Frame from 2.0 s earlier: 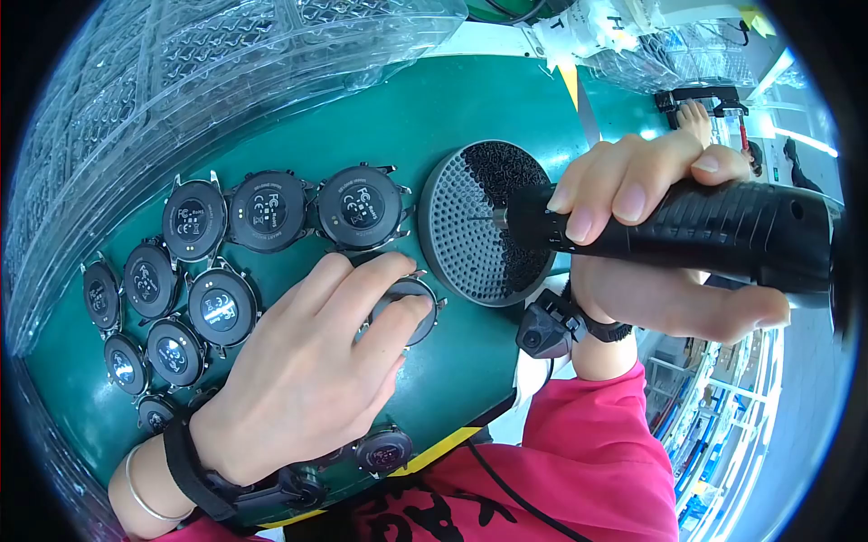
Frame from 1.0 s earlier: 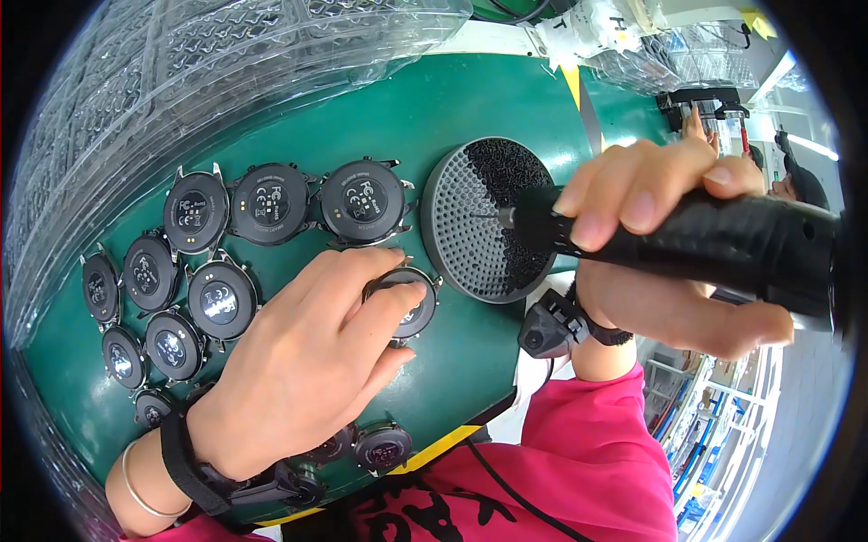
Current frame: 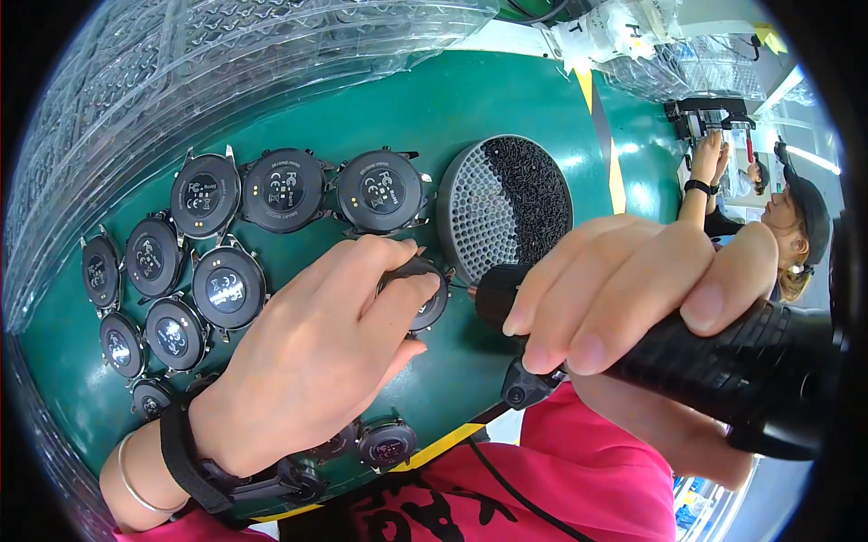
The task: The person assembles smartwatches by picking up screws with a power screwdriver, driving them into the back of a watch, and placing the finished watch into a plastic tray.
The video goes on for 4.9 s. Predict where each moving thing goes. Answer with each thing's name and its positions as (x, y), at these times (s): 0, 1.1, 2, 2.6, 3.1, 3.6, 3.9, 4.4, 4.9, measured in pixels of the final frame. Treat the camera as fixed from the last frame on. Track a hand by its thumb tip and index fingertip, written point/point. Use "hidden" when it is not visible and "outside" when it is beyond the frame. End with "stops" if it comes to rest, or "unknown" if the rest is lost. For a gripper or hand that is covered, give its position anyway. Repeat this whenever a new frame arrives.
black power screwdriver: (658, 346) (658, 360) (680, 306) (722, 298) (715, 267) (697, 257) (696, 263) (742, 260) (733, 244)
round smartwatch body: (412, 295) (416, 294) (415, 300) (398, 224) (378, 202) stops
left hand: (403, 349)/(429, 282) (402, 350)/(434, 280) (407, 356)/(432, 286) (357, 290)/(412, 196) (252, 472)/(249, 468) (454, 457)/(470, 434) (509, 446)/(513, 425) (416, 354)/(428, 310) (375, 471)/(400, 436)
right hand: (709, 492)/(736, 289) (724, 392)/(726, 352) (766, 436)/(747, 227) (725, 473)/(683, 255) (720, 419)/(620, 211) (710, 387)/(604, 202) (686, 414)/(599, 216) (765, 394)/(656, 206) (790, 343)/(709, 167)

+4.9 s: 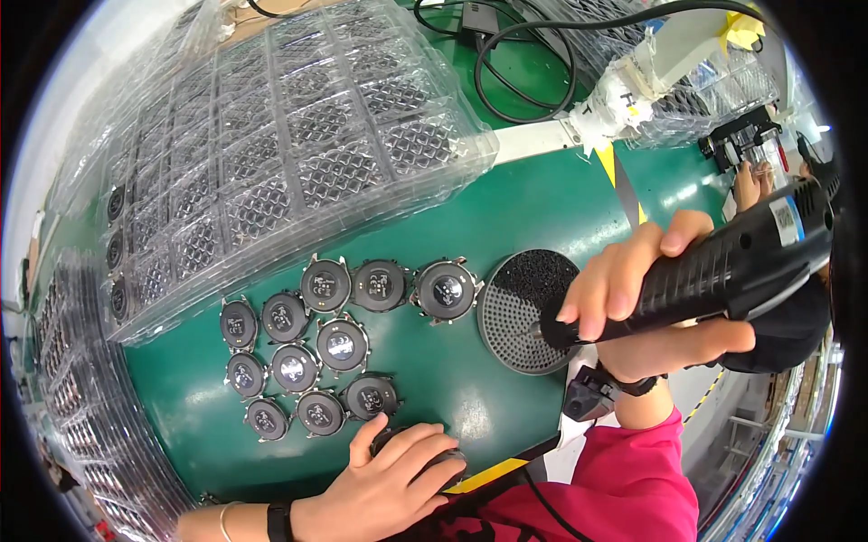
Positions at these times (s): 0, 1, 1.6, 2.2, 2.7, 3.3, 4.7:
black power screwdriver: (692, 280) (682, 295) (678, 294) (643, 346) (622, 363) (583, 402) (588, 352)
round smartwatch body: (442, 467) (467, 398) (470, 398) (468, 393) (472, 386) (472, 387) (470, 378)
left hand: (439, 494)/(463, 463) (439, 366)/(450, 349) (450, 419)/(465, 404) (451, 429)/(480, 396) (453, 420)/(483, 385) (460, 425)/(480, 388) (456, 424)/(484, 377)
right hand: (768, 347)/(667, 224) (772, 352)/(696, 238) (763, 354)/(683, 237) (682, 471)/(658, 295) (655, 492)/(655, 320) (610, 521)/(602, 383) (633, 517)/(649, 286)

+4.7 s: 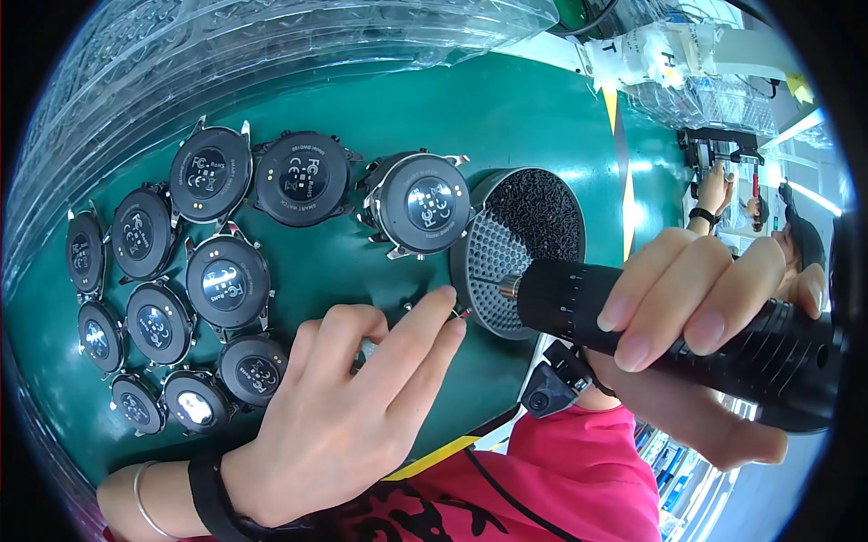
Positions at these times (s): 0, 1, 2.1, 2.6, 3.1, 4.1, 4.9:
black power screwdriver: (678, 329) (636, 401) (671, 324) (678, 306) (676, 318) (629, 402) (678, 314)
left hand: (398, 393)/(447, 333) (401, 391)/(441, 346) (397, 377)/(440, 336) (403, 376)/(442, 336) unknown
right hand: (707, 527)/(819, 272) outside/(782, 378) (737, 493)/(801, 289) (754, 470)/(803, 270) (745, 482)/(784, 273) outside/(700, 419) (764, 480)/(815, 250)

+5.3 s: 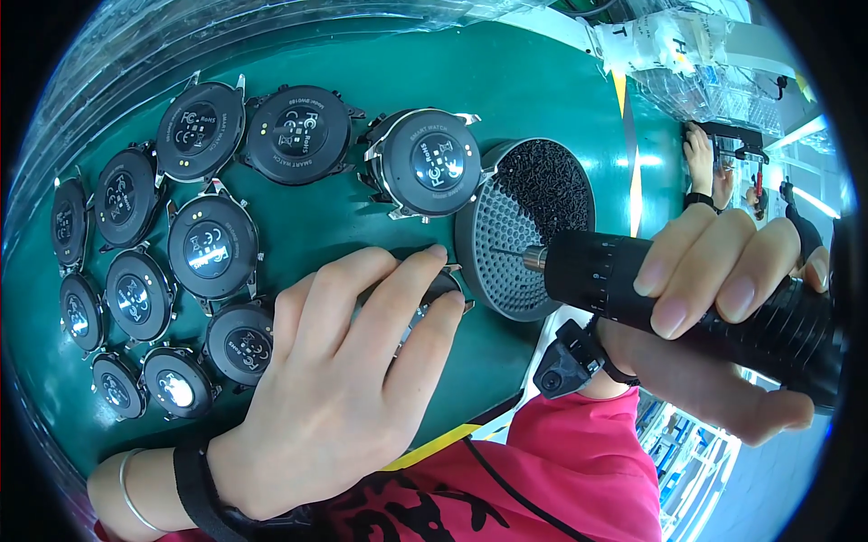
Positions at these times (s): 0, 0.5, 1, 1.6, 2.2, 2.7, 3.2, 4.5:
black power screwdriver: (692, 298) (673, 365) (650, 410) (712, 282) (720, 294) (704, 299) (678, 369) (702, 311)
round smartwatch body: (426, 305) (430, 300) (430, 297) (441, 197) (422, 163) stops
round smartwatch body: hidden hidden hidden hidden (389, 294) (394, 253) stops
round smartwatch body: hidden hidden hidden (304, 489) (405, 373) (437, 336) stops
left hand: (387, 360)/(446, 306) (390, 365)/(443, 305) (389, 366)/(440, 300) (386, 296)/(464, 190) (383, 414)/(420, 374) (412, 389)/(447, 348) (412, 386)/(453, 342) (402, 395)/(446, 340)
right hand: (735, 498)/(816, 289) (731, 517)/(817, 335) (754, 489)/(807, 312) (782, 427)/(808, 226) (756, 483)/(810, 251) (757, 485)/(816, 264) (716, 524)/(807, 326) (731, 504)/(807, 288)

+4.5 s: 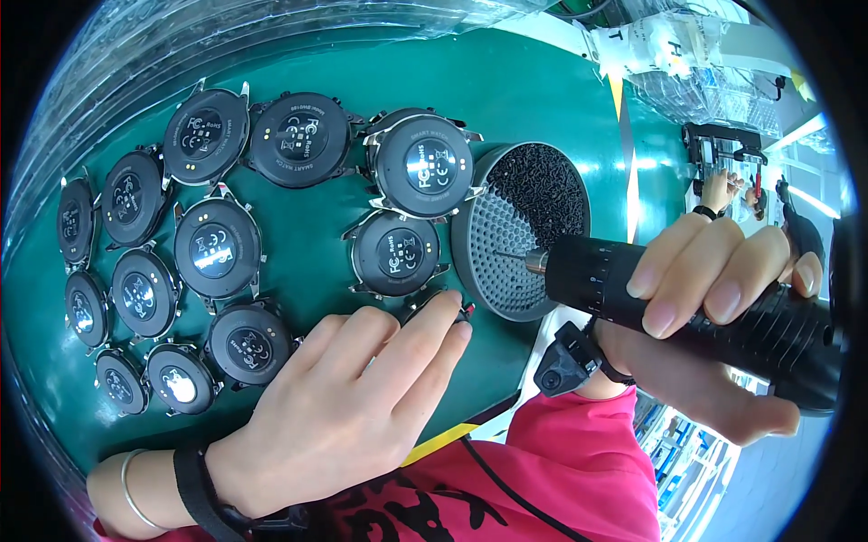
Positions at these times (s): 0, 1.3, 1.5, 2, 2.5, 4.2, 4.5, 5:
black power screwdriver: (692, 305) (667, 395) (667, 391) (670, 367) (672, 374) (703, 295) (676, 366) (644, 403)
left hand: (402, 388)/(445, 335) (431, 391)/(444, 372) (428, 389)/(450, 372) (424, 390)/(460, 295) (418, 383)/(454, 303) (415, 368)/(452, 327) (419, 371)/(447, 333) (425, 370)/(448, 334)
right hand: (726, 497)/(797, 280) (759, 484)/(796, 360) (764, 478)/(799, 347) (702, 538)/(794, 361) (707, 520)/(795, 339) (753, 458)/(794, 273) (738, 501)/(801, 325) (737, 471)/(702, 412)

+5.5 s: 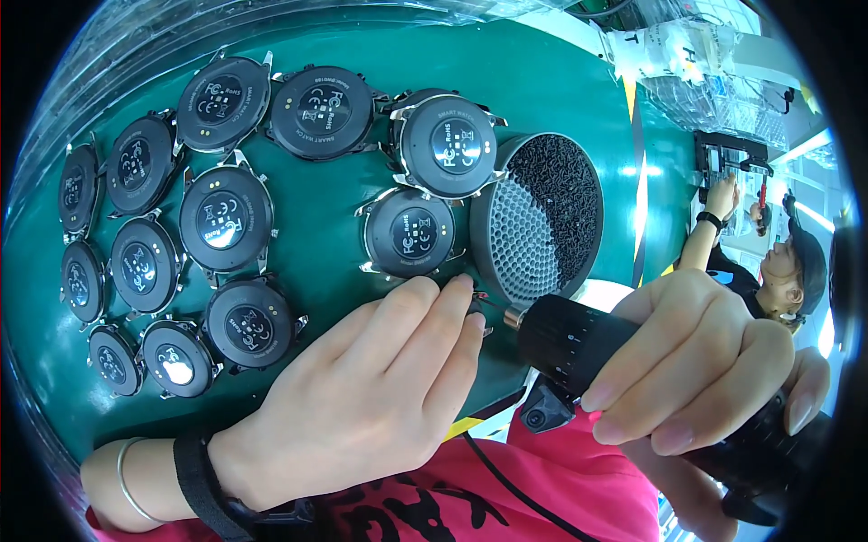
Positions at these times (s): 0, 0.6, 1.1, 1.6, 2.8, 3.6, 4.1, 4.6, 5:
black power screwdriver: (665, 383) (663, 392) (662, 387) (659, 391) (693, 274) (743, 274) (763, 305) (751, 323) (730, 384)
round smartwatch body: (450, 317) (449, 320) (449, 322) (448, 321) (442, 345) (451, 331) (440, 327) stops
left hand: (434, 364)/(459, 327) (429, 368)/(457, 328) (429, 368)/(456, 329) (430, 369)/(454, 331) (389, 384)/(436, 350) (433, 429)/(459, 399) (409, 388)/(456, 359) (415, 382)/(451, 342) (419, 382)/(451, 344)
right hand: (774, 431)/(666, 453) (705, 443)/(614, 444) (679, 421)/(616, 438) (678, 443)/(626, 433) (790, 416)/(777, 240) (770, 422)/(791, 223) (742, 424)/(777, 247) (747, 447)/(781, 292) (735, 496)/(776, 368)

